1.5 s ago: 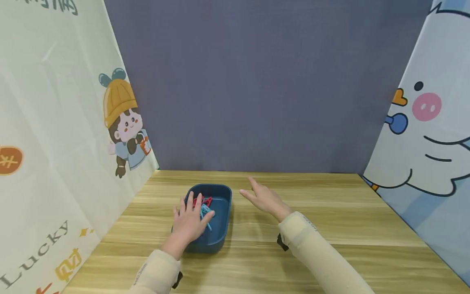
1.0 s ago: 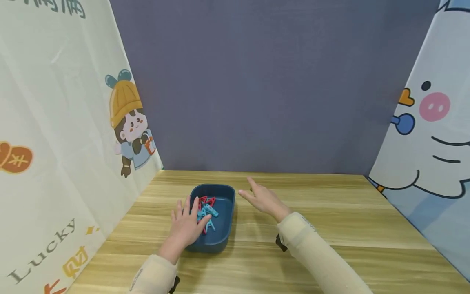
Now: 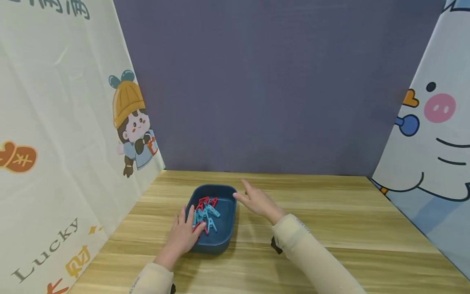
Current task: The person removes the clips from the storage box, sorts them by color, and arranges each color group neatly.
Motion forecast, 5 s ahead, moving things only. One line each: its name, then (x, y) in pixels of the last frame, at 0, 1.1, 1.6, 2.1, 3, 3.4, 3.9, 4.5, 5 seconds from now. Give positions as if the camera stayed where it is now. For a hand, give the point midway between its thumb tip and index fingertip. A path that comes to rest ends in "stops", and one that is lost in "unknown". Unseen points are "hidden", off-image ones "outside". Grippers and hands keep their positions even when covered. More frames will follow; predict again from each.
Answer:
light blue clip: (211, 225) (211, 225) (211, 225) (211, 225) (211, 225) (209, 227) (206, 231) (203, 235) (203, 237)
left hand: (199, 216) (190, 221) stops
right hand: (239, 187) (227, 194) (219, 201) (214, 207) (209, 219) (211, 224) (210, 230) (203, 232) (201, 235)

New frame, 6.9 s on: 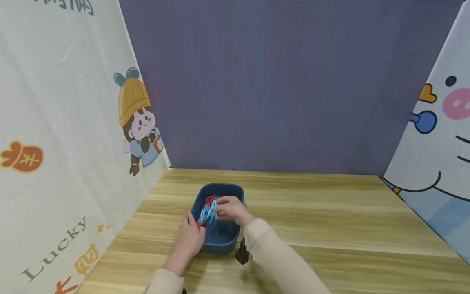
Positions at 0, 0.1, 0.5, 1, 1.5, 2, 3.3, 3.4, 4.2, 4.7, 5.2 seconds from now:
light blue clip: (213, 207) (215, 206) (221, 202) (230, 198) (240, 194) (249, 197) (257, 204) (258, 205) (259, 211) stops
right hand: (215, 208) (217, 206) (222, 202) (232, 197) (242, 194) (252, 197) (260, 205) (260, 206) (262, 211) stops

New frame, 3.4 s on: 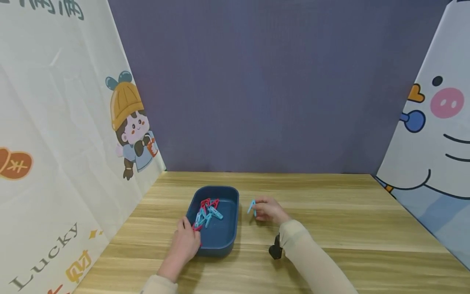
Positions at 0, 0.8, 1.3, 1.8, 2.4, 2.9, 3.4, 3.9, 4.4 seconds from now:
light blue clip: (253, 207) (254, 212) (254, 215) stops
right hand: (255, 207) (257, 212) (257, 214) (257, 215) (260, 212) (258, 204) (252, 200) (244, 198) (234, 198)

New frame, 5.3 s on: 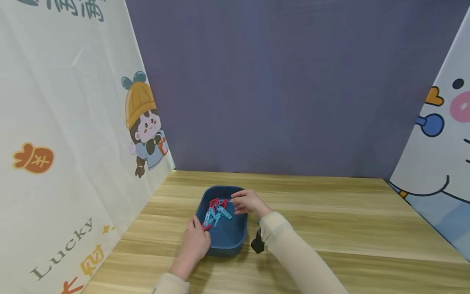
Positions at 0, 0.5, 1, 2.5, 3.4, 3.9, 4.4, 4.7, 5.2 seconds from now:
right hand: (233, 200) (228, 202) (225, 202) (211, 204) (212, 211) (211, 214) (207, 221) stops

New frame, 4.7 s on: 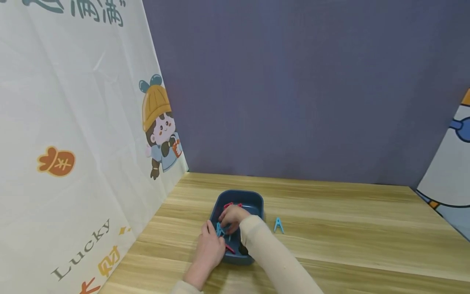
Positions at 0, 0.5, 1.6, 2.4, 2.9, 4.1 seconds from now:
light blue clip: (220, 229) (219, 230) (229, 206) (246, 197) (259, 195) (285, 205)
right hand: (220, 226) (219, 226) (231, 205) (249, 197) (262, 195) (289, 205)

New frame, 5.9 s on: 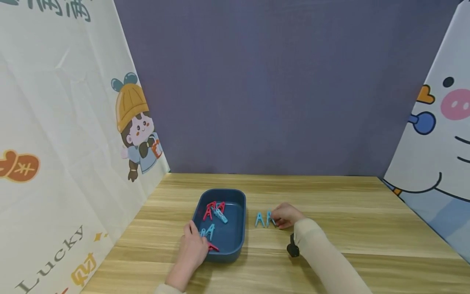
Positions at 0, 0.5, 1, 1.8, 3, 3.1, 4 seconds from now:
right hand: (274, 219) (275, 220) (276, 221) (274, 210) (239, 198) (237, 198) (213, 207)

